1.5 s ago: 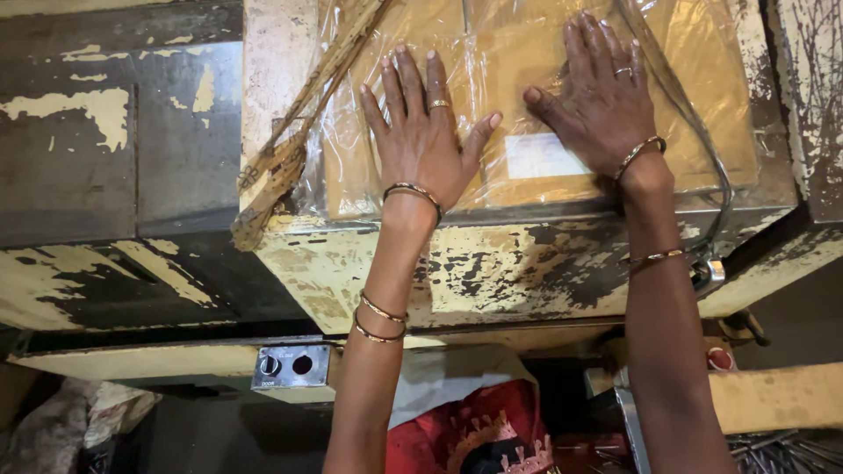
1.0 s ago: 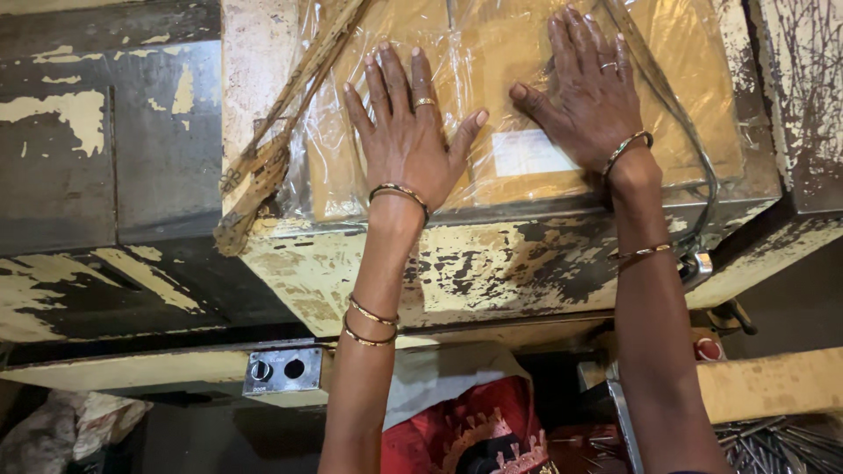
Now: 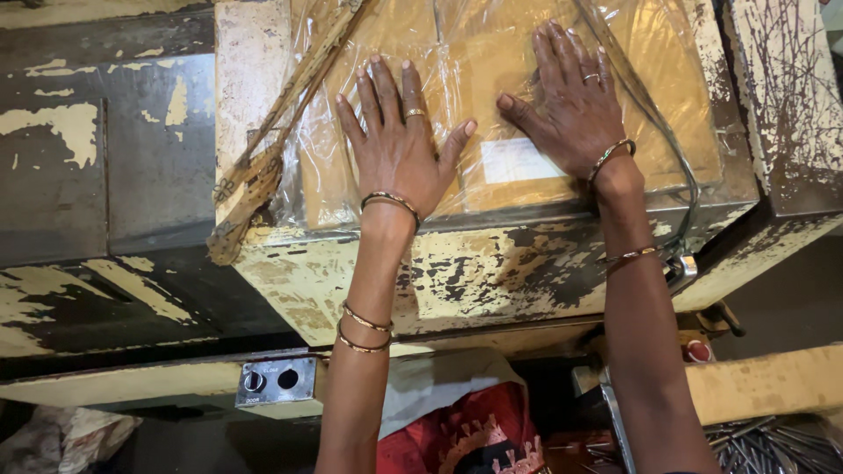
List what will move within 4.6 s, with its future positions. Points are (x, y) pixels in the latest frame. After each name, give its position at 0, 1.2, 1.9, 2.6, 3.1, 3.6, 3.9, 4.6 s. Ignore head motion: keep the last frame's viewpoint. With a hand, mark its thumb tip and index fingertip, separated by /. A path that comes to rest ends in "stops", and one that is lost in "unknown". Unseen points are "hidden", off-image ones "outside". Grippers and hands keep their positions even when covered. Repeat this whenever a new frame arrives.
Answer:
left hand: (469, 122)/(398, 66) (470, 122)/(400, 66) (468, 121)/(399, 67) (469, 121)/(399, 66) (469, 122)/(400, 66) (471, 121)/(401, 65) (475, 120)/(408, 62) (485, 117)/(423, 59)

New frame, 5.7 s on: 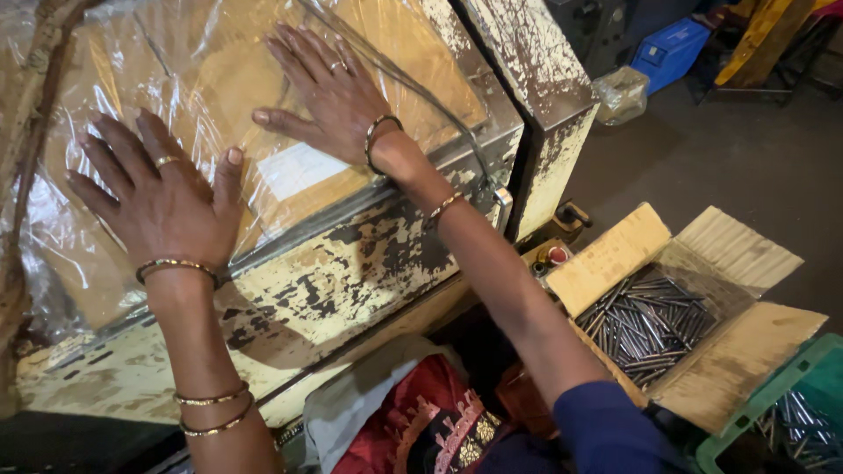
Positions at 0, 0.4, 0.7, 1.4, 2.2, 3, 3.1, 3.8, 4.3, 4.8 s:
sliding machine door with plastic-covered panel: (240, 184) (240, 184) (240, 184) (242, 190) outside outside outside (71, 264) outside outside
small steel rod: hidden hidden hidden hidden (608, 248) (360, 250) (367, 257) (285, 205) (315, 125) (276, 124)
small steel rod: hidden hidden hidden hidden (252, 116) (252, 116) (252, 116) (252, 116) (252, 116) (251, 92)
left hand: (233, 151)/(135, 113) (226, 171)/(129, 137) (453, 265)/(435, 240) (507, 204)/(508, 210) (185, 366)/(223, 395) (226, 370)/(244, 375) (239, 362)/(251, 366) (287, 349)/(304, 352) (243, 367)/(274, 367) (241, 363)/(271, 358)
right hand: (258, 120)/(273, 33) (524, 170)/(537, 157) (645, 309)/(652, 294) (624, 319)/(632, 291) (592, 274)/(578, 263) (367, 244)/(359, 258) (367, 250)/(361, 271) (267, 207)/(259, 203) (301, 117)/(298, 114) (264, 113)/(258, 117)

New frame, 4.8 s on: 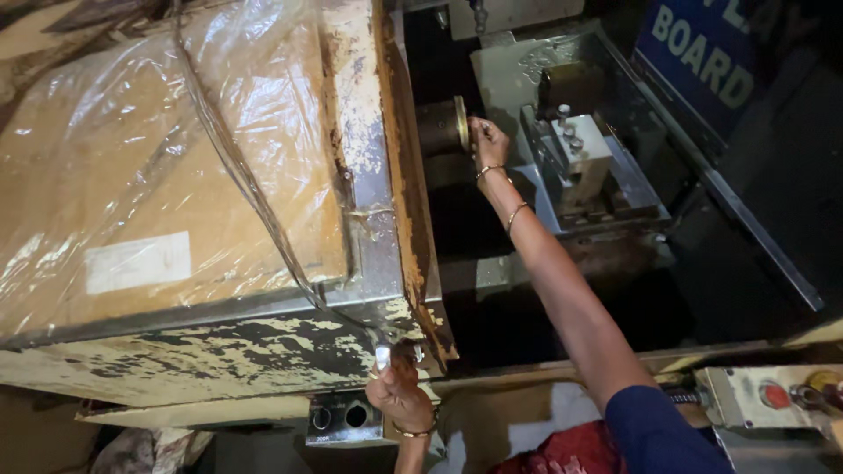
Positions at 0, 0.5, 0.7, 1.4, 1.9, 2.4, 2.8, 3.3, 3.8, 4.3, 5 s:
sliding machine door with plastic-covered panel: (145, 230) (138, 240) (134, 239) (114, 247) (97, 251) (97, 251) (97, 251) (97, 251) (239, 226) (342, 247) (479, 210)
small steel rod: (483, 130) (494, 132) (489, 129) (472, 116) (468, 118) (460, 128) (461, 127) (462, 129) (480, 129) (480, 129) hidden
small steel rod: (472, 124) (471, 122) (471, 121) (485, 119) (469, 132) (469, 147) (473, 146) (479, 152) (613, 291) (807, 385) outside
left hand: (381, 369)/(406, 369) (382, 371)/(405, 375) (383, 369)/(404, 375) (381, 367)/(402, 374) (383, 388)/(368, 374) (309, 416)/(295, 422) (306, 408)/(312, 436) (299, 427)/(301, 422) (373, 370)/(370, 371) (439, 367)/(443, 362) (719, 334)/(688, 339)
right hand: (476, 117)/(469, 119) (518, 115)/(503, 113) (505, 115)/(488, 117) (486, 108)/(486, 111) (470, 129)/(470, 114) (463, 147)/(468, 123) (462, 147)/(467, 121) (462, 152)/(466, 120) (563, 280)/(570, 268) (779, 404)/(808, 398) outside

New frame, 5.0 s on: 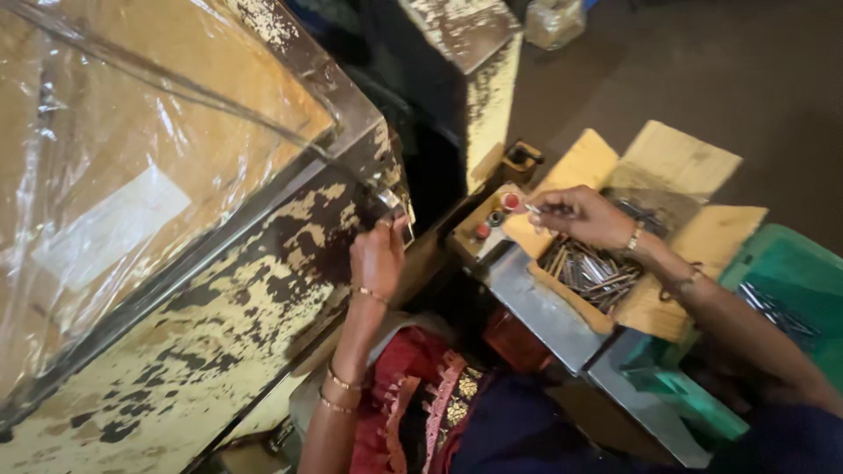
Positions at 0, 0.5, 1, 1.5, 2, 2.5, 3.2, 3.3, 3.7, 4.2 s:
sliding machine door with plastic-covered panel: (119, 237) (71, 272) (20, 291) stops
left hand: (400, 220)/(392, 235) (424, 268)/(386, 233) (2, 240)/outside (2, 245)/outside (14, 245)/outside (12, 246)/outside stops
right hand: (539, 223)/(526, 209) (664, 242)/(673, 222) (83, 211)/(18, 130) (58, 201)/(3, 113) (56, 206)/(21, 110) stops

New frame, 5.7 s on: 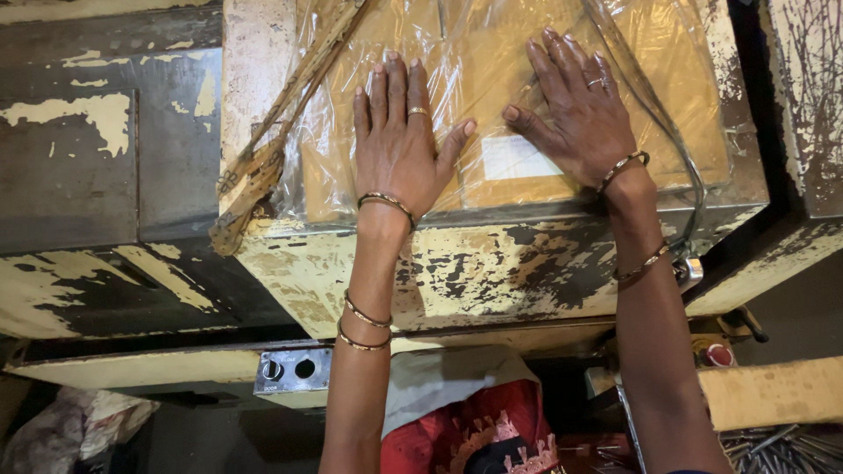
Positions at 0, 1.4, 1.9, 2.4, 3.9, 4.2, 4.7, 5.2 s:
sliding machine door with plastic-covered panel: (470, 157) (470, 157) (470, 157) (470, 157) (470, 157) (470, 157) (475, 152) (445, 144)
left hand: (469, 120)/(408, 63) (468, 122)/(408, 63) (469, 120)/(410, 62) (469, 120)/(411, 62) (473, 121)/(415, 64) (489, 129)/(452, 72) (733, 281)/(698, 268) (719, 273)/(709, 288)
right hand: (506, 116)/(534, 41) (505, 116)/(535, 42) (507, 116)/(535, 42) (507, 117)/(536, 41) (552, 146)/(574, 70) (826, 346)/(842, 330) (791, 459)/(810, 460) (770, 433)/(793, 459)

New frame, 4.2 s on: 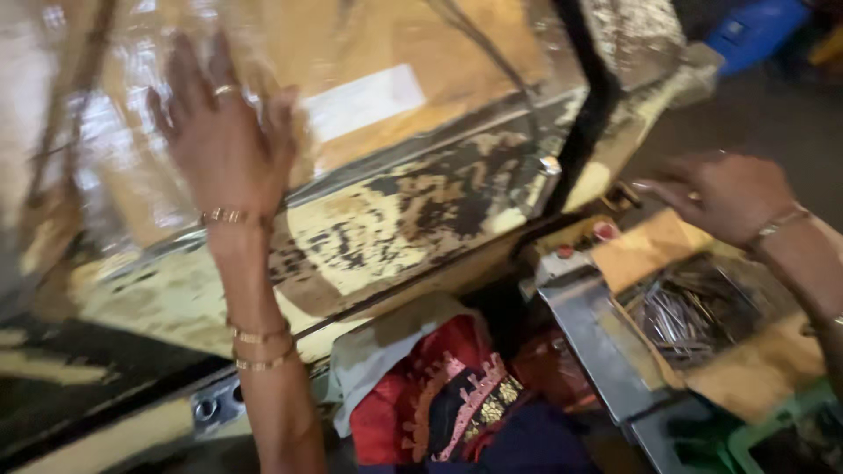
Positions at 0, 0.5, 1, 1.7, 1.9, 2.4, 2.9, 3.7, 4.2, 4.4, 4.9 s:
sliding machine door with plastic-covered panel: (292, 126) (303, 123) (275, 124) (147, 172) (25, 206) outside outside outside outside outside outside
small steel rod: hidden hidden hidden hidden hidden (298, 65) (299, 71) (302, 72) (320, 67) (327, 65) (309, 72)
small steel rod: hidden hidden hidden (681, 299) (641, 268) (343, 118) (333, 101) (321, 77) (297, 70) (296, 65) (288, 65)
left hand: (290, 93)/(223, 40) (569, 172)/(543, 170) (561, 168)/(561, 184) (317, 267)/(343, 297) (237, 285)/(269, 318) (260, 283)/(287, 310) (265, 289)/(291, 318) (255, 293)/(284, 321) (251, 296)/(280, 321) (251, 292)/(279, 320) (253, 294)/(289, 307)
right hand: (650, 200)/(659, 184) (666, 299)/(679, 293) (650, 285)/(670, 298) (679, 290)/(680, 306) (642, 267)/(628, 276) (328, 110)/(321, 114) (298, 64)/(292, 66) (327, 65)/(312, 70) (302, 53)/(295, 63) (306, 49)/(310, 56) (293, 66)/(295, 73)

